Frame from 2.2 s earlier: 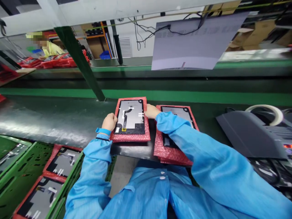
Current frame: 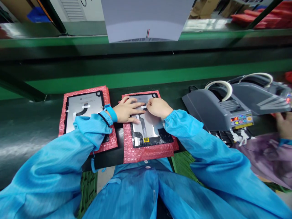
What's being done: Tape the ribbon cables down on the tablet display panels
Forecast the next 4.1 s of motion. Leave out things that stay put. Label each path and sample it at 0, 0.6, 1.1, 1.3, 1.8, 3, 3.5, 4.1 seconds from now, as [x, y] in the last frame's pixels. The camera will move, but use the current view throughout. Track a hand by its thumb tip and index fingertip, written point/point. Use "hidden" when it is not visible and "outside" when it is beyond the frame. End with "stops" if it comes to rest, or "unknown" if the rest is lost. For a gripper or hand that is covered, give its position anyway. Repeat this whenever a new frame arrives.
white tape strip: hidden hidden [239, 131] [244, 131] [239, 130] [173, 118] [165, 116] [164, 117]
white tape strip: hidden hidden hidden hidden [270, 133] [199, 108] [178, 104] [179, 107]
left hand: [139, 122]/[145, 112] [140, 124]/[145, 112] [153, 117]/[153, 108] [164, 125]/[163, 113] [173, 128]/[169, 116] [165, 116]/[162, 120] [159, 114]/[155, 118] [158, 116]/[155, 118]
right hand: [147, 105]/[147, 107] [158, 104]/[165, 108] [240, 126]/[229, 132] [242, 127]/[236, 133] [241, 127]/[243, 130] [172, 117]/[180, 109] [164, 115]/[170, 106] [163, 116]/[169, 109]

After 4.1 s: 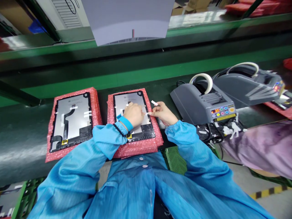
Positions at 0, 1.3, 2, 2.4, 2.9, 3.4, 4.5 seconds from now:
tablet display panel on red bubble wrap: [133, 117] [133, 117] [133, 117] [133, 116] [134, 115] [108, 116] [73, 115]
white tape strip: [154, 103] [148, 110] [95, 118] stops
left hand: [144, 113]/[141, 115] [143, 108]/[140, 111] [140, 109]/[138, 109] [113, 116]/[111, 116] [112, 118]/[111, 119] [79, 118]/[84, 116] [79, 111]/[76, 102]
right hand: [147, 113]/[155, 106] [148, 108]/[150, 111] [152, 107]/[150, 108] [151, 109]/[148, 111] [146, 104]/[146, 107] [118, 103]/[120, 99] [221, 121]/[216, 127]

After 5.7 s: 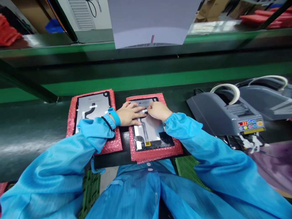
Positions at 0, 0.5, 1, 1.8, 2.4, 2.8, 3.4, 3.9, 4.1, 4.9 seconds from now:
white tape strip: hidden hidden [245, 138] [241, 134] [186, 130] [173, 121] [164, 119] [163, 120] [162, 120] [162, 122]
white tape strip: hidden hidden hidden [253, 132] [198, 116] [186, 110] [169, 107] [168, 108] [168, 108] [165, 117]
left hand: [141, 124]/[146, 116] [141, 125]/[145, 115] [141, 123]/[144, 111] [177, 140]/[175, 126] [188, 130]/[181, 129] [169, 120]/[166, 125] [161, 118]/[158, 121] [160, 119]/[157, 122] [160, 118]/[156, 121] [162, 115]/[160, 120]
right hand: [149, 110]/[148, 112] [150, 109]/[158, 109] [254, 138]/[240, 143] [248, 132]/[252, 137] [193, 131]/[202, 121] [182, 121]/[188, 114] [166, 118]/[172, 110] [165, 119]/[170, 111] [163, 120]/[170, 111] [170, 118]/[168, 121]

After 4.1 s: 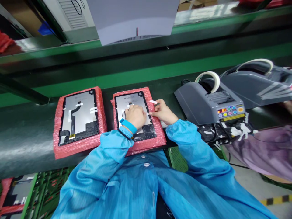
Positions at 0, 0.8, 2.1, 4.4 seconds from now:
tablet display panel on red bubble wrap: [135, 117] [135, 117] [135, 117] [73, 108]
white tape strip: [148, 114] [72, 70] stops
white tape strip: [154, 102] [150, 111] [147, 110] [75, 69]
left hand: [145, 112]/[142, 115] [146, 109]/[144, 113] [144, 109]/[140, 111] [72, 119]/[76, 118]
right hand: [148, 114]/[155, 105] [151, 110]/[151, 114] [147, 110]/[153, 109] unknown

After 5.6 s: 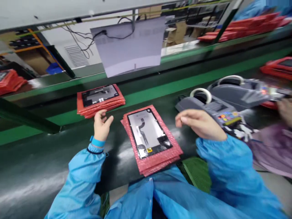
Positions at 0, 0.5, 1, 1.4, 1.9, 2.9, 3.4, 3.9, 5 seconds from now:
white tape strip: hidden [239, 131] [168, 122] [143, 120] [142, 120] [146, 120] [146, 120] [146, 120] hidden
white tape strip: hidden hidden hidden hidden hidden [236, 126] [233, 126] [193, 129] [161, 125]
white tape strip: hidden hidden hidden hidden hidden hidden [242, 123] [201, 121] [163, 116]
left hand: [111, 116]/[104, 112] [123, 130]/[120, 129] [140, 129]/[142, 126] [144, 134]/[146, 125] [145, 133]/[145, 122] [143, 125]/[143, 119] [151, 123]/[149, 119] [173, 131]/[170, 128] [157, 125]/[155, 129]
right hand: [179, 117]/[175, 117] [231, 124]/[228, 130] [169, 122]/[170, 126] [146, 119]/[146, 122] [144, 120]/[146, 122] [239, 124]/[235, 129] [234, 123]/[242, 127] [197, 130]/[206, 124] [162, 125]/[166, 117]

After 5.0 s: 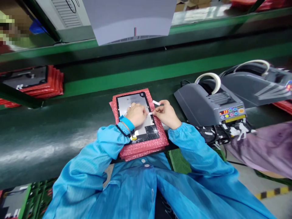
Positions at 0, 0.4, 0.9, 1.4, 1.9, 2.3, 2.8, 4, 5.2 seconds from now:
tablet display panel on red bubble wrap: [137, 118] [137, 118] [137, 118] [137, 118] [137, 118] [137, 118] [137, 118] [109, 122] [84, 126]
white tape strip: [156, 103] [155, 104] [157, 103] [151, 110] [148, 110] [148, 111] [148, 112] hidden hidden
left hand: [147, 112]/[145, 116] [147, 113]/[145, 117] [146, 114]/[143, 115] [149, 108]/[145, 110] [144, 109]/[143, 112] [145, 109]/[143, 112] [145, 111]/[142, 113] [87, 123]/[90, 124] [127, 112]/[130, 110]
right hand: [152, 113]/[159, 105] [153, 114]/[157, 106] [151, 114]/[158, 106] [153, 109]/[153, 111] [151, 109]/[152, 111] [151, 110]/[152, 112] [149, 111]/[153, 112] [121, 112]/[120, 106] [215, 123]/[213, 127]

